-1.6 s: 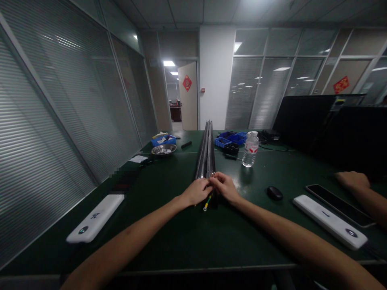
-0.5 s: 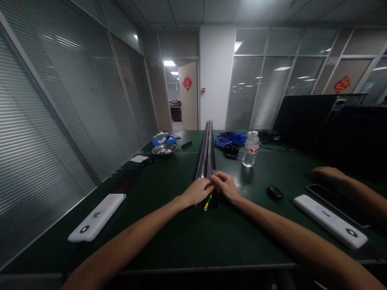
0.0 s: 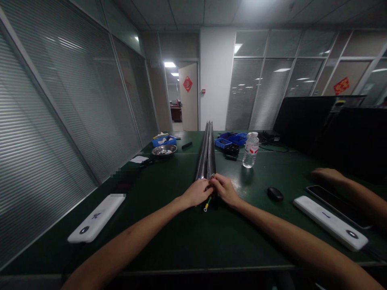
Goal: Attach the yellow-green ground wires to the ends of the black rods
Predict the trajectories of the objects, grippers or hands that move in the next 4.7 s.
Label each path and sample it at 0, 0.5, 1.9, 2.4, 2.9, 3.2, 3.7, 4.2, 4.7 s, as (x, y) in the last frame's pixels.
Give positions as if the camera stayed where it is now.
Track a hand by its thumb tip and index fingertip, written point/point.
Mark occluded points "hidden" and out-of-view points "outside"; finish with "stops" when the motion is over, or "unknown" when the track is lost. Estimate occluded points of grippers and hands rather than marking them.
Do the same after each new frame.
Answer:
long black rod with yellow wire: (203, 155) (203, 155) (203, 155) (203, 155) (203, 155) (203, 155) (204, 155) (184, 149) (185, 149)
right hand: (212, 179)/(213, 187) (212, 180)/(216, 187) (207, 183)/(210, 193) (207, 183)/(208, 194) (207, 184)/(208, 195) (207, 183)/(208, 194) (207, 183)/(208, 195) (207, 183)/(208, 195) (210, 181)/(210, 189)

